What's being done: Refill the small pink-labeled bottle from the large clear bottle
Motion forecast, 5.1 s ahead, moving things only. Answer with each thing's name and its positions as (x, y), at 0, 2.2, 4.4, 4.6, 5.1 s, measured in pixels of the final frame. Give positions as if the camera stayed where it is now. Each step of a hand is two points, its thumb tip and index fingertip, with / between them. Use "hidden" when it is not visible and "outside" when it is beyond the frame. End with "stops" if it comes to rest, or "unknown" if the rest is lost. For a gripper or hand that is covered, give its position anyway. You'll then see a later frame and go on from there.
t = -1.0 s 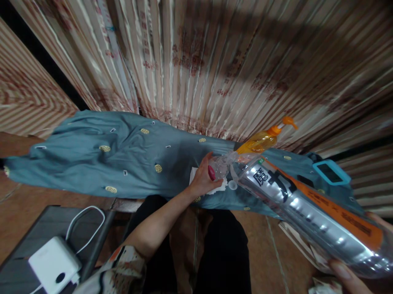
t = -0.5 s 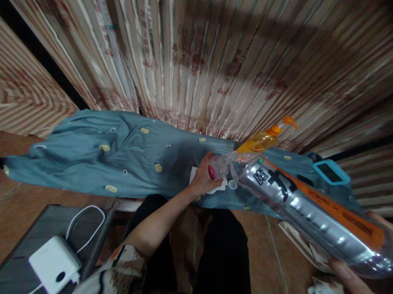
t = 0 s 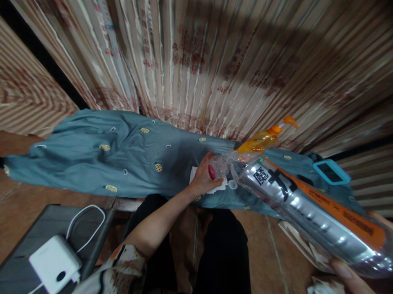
right hand: (311, 249)/(367, 215) (312, 254)/(365, 216) (328, 253)/(381, 218) stops

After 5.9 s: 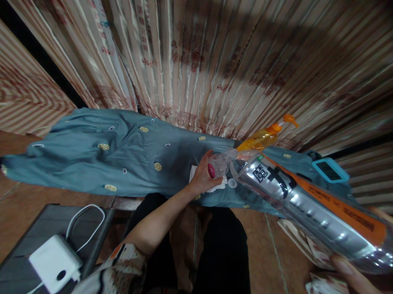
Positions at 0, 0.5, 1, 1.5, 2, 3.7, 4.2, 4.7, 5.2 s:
right hand: (329, 250)/(379, 214) (330, 252)/(381, 215) (329, 250)/(382, 215) (318, 251)/(385, 215) (328, 250)/(386, 215) (313, 250)/(376, 213) (314, 245)/(377, 207) (314, 249)/(385, 212) (318, 250)/(390, 213)

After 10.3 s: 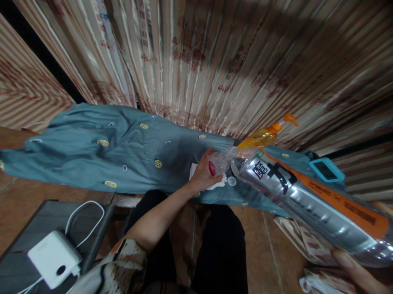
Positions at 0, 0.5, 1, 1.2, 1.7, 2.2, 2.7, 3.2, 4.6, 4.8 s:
right hand: (312, 241)/(379, 206) (313, 241)/(378, 206) (317, 244)/(386, 208) (315, 246)/(386, 209) (314, 244)/(385, 207) (317, 244)/(384, 206) (318, 243)/(386, 207) (308, 232)/(369, 193) (318, 240)/(383, 204) (328, 240)/(388, 204)

